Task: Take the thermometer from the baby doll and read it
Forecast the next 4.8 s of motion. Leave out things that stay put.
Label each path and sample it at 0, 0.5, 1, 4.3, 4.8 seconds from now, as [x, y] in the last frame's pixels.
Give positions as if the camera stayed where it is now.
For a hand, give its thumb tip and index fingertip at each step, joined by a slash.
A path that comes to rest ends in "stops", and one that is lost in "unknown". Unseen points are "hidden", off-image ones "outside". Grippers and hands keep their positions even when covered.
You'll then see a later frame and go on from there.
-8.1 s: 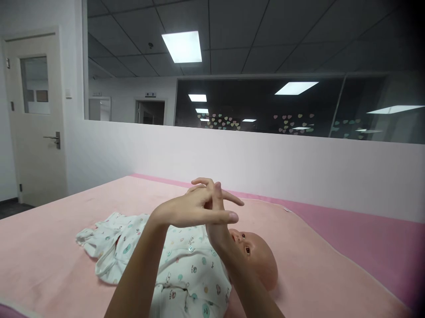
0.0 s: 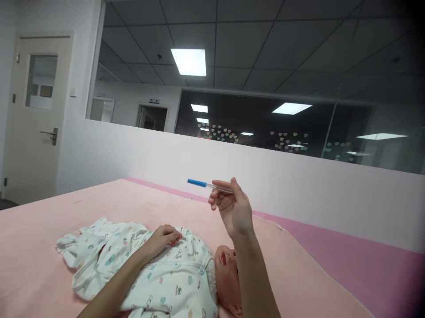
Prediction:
glass thermometer with blue cap: [210, 185] [200, 193] [208, 179] [208, 183] [208, 184]
left hand: [181, 233]/[178, 242] [177, 204]/[178, 194] [201, 174]/[196, 164] unknown
right hand: [232, 177]/[214, 181] [215, 185]/[213, 192] [237, 183]/[231, 180] [238, 181]/[234, 182] [238, 181]/[234, 183]

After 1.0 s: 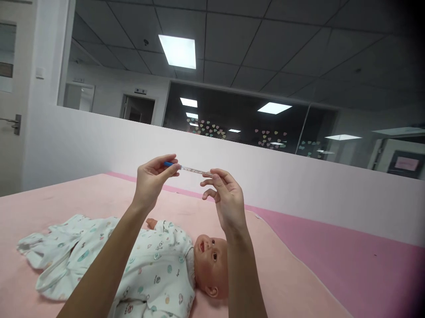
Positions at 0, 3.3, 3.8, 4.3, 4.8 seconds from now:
right hand: [216, 174]/[211, 171] [217, 171]/[214, 173] [217, 172]/[214, 173] [220, 172]/[217, 172] [223, 172]/[220, 170]

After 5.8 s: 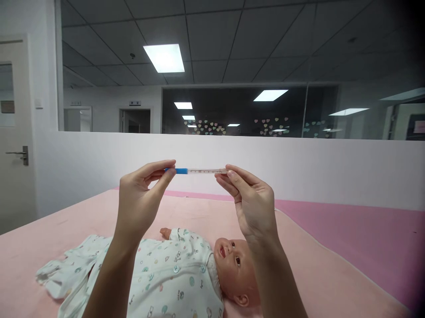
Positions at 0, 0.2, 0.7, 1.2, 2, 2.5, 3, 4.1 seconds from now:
glass thermometer with blue cap: [196, 170] [196, 171] [195, 171] [196, 171] [196, 172] [195, 173] [193, 176] [208, 190]
left hand: [174, 169]/[174, 161] [173, 170]/[174, 162] [173, 170]/[173, 162] [175, 170]/[175, 163] [175, 173]/[174, 166] [173, 172]/[176, 166] [170, 170]/[176, 165] [192, 196]/[199, 191]
right hand: [229, 171]/[227, 166] [230, 171]/[227, 167] [229, 171]/[226, 167] [231, 171]/[227, 167] [230, 172]/[227, 169] [229, 174]/[226, 169] [222, 184]/[219, 178] [228, 169]/[217, 181]

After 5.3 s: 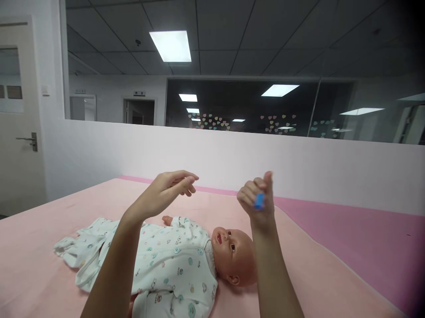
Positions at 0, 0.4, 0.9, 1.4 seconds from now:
glass thermometer with blue cap: [260, 200] [247, 213] [209, 199] [216, 188]
left hand: [193, 178]/[201, 181] [192, 174]/[197, 180] [184, 165]/[190, 170] [194, 171]/[199, 181]
right hand: [259, 171]/[238, 190] [238, 174]/[222, 195] [218, 182]/[217, 199] [233, 174]/[228, 191]

